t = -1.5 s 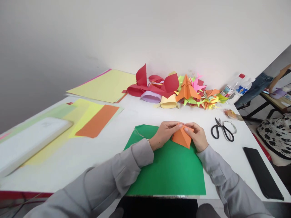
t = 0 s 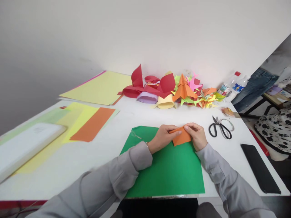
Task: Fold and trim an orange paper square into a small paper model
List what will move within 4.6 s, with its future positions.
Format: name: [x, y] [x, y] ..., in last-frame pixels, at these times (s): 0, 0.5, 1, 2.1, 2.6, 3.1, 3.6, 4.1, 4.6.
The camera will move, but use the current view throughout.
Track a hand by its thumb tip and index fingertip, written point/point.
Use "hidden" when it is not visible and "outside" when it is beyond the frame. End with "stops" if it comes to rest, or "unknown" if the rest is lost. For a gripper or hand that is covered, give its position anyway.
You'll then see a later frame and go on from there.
small folded orange paper square: [181, 136] [180, 137] [180, 131] [180, 124] [182, 127] [181, 125] [180, 123] stops
left hand: [183, 132]/[183, 134] [182, 130]/[183, 132] [182, 125]/[182, 126] [181, 117]/[180, 116] [183, 119]/[182, 119] [182, 118]/[181, 118] [182, 117]/[182, 118] [181, 116]/[180, 117] [179, 115]/[177, 117]
right hand: [184, 127]/[185, 127] [184, 127]/[184, 127] [183, 122]/[182, 122] [183, 114]/[182, 114] [184, 117]/[185, 117] stops

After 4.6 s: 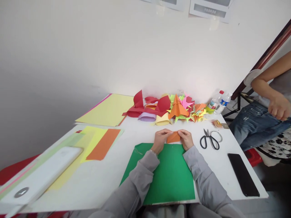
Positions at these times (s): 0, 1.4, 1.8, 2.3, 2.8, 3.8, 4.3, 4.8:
small folded orange paper square: [174, 137] [174, 143] [173, 144] [174, 143] [171, 143] [175, 140] [175, 141] [175, 142]
right hand: [178, 133]/[178, 132] [176, 134]/[175, 135] [175, 135]/[175, 136] [175, 134]/[175, 135] [173, 137]/[174, 137] [176, 135]/[176, 135] stops

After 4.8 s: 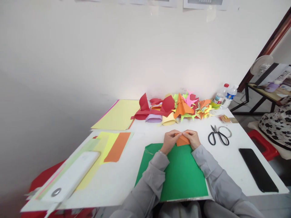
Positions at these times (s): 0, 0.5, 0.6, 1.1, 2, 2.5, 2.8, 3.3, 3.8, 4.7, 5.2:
right hand: [182, 133]/[182, 135] [182, 133]/[183, 135] [183, 133]/[183, 135] [182, 133]/[183, 134] [183, 132]/[183, 135] [184, 130]/[184, 134] [183, 132]/[184, 134] [182, 133]/[182, 134] [183, 132]/[183, 134] [187, 129]/[187, 130] [188, 128]/[187, 129]

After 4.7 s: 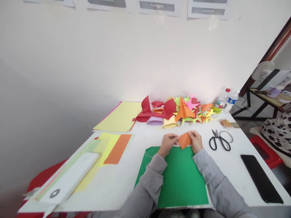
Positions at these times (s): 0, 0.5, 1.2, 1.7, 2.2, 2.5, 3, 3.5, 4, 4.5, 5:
small folded orange paper square: [184, 140] [184, 140] [183, 139] [182, 139] [182, 137] [178, 147] [177, 147] [180, 147] [179, 143] stops
left hand: [180, 137]/[179, 138] [180, 136]/[178, 137] [185, 139]/[185, 139] [184, 138]/[183, 140] [177, 133]/[180, 136] [179, 137]/[181, 139] [180, 138]/[179, 140] [182, 138]/[181, 139] stops
right hand: [189, 132]/[189, 133] [189, 132]/[188, 133] [187, 133]/[186, 135] [186, 133]/[185, 138] [187, 133]/[187, 138] [182, 140]/[183, 144] [181, 140]/[182, 145] [181, 139]/[182, 141] [183, 137]/[184, 138] stops

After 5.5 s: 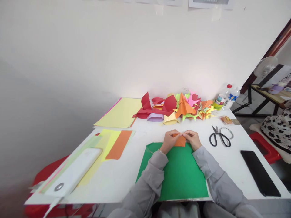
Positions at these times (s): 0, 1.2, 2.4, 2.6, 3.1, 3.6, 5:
small folded orange paper square: [180, 141] [183, 138] [184, 138] [185, 136] [181, 131] [177, 136] [181, 140]
left hand: [183, 134]/[182, 136] [181, 133]/[181, 135] [181, 133]/[179, 136] [183, 135]/[179, 139] [179, 131]/[177, 135] [177, 130]/[176, 132] [182, 136]/[178, 138]
right hand: [183, 134]/[183, 136] [186, 132]/[186, 133] [187, 131]/[187, 134] [188, 130]/[188, 133] [181, 136]/[183, 142] [177, 142]/[182, 145] [182, 136]/[182, 137]

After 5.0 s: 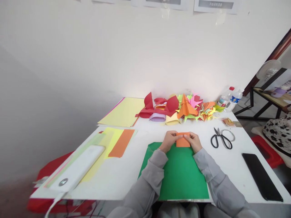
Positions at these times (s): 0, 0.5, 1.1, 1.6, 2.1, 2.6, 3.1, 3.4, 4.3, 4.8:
small folded orange paper square: [183, 140] [183, 141] [182, 142] [182, 142] [182, 140] [184, 140] [184, 143] [182, 141] [182, 137] [184, 146]
left hand: [184, 136]/[179, 138] [184, 136]/[180, 140] [185, 135]/[185, 136] [184, 135]/[181, 135] [182, 134]/[179, 136] [182, 133]/[179, 136] [184, 136]/[182, 137] [182, 134]/[180, 136] [180, 133]/[177, 135] [187, 141]/[185, 142]
right hand: [184, 136]/[184, 138] [186, 133]/[186, 138] [184, 136]/[185, 138] [184, 135]/[185, 137] [186, 134]/[186, 136] [188, 132]/[188, 136] [186, 133]/[187, 137] [186, 133]/[186, 135] [188, 131]/[189, 135] [185, 135]/[187, 138]

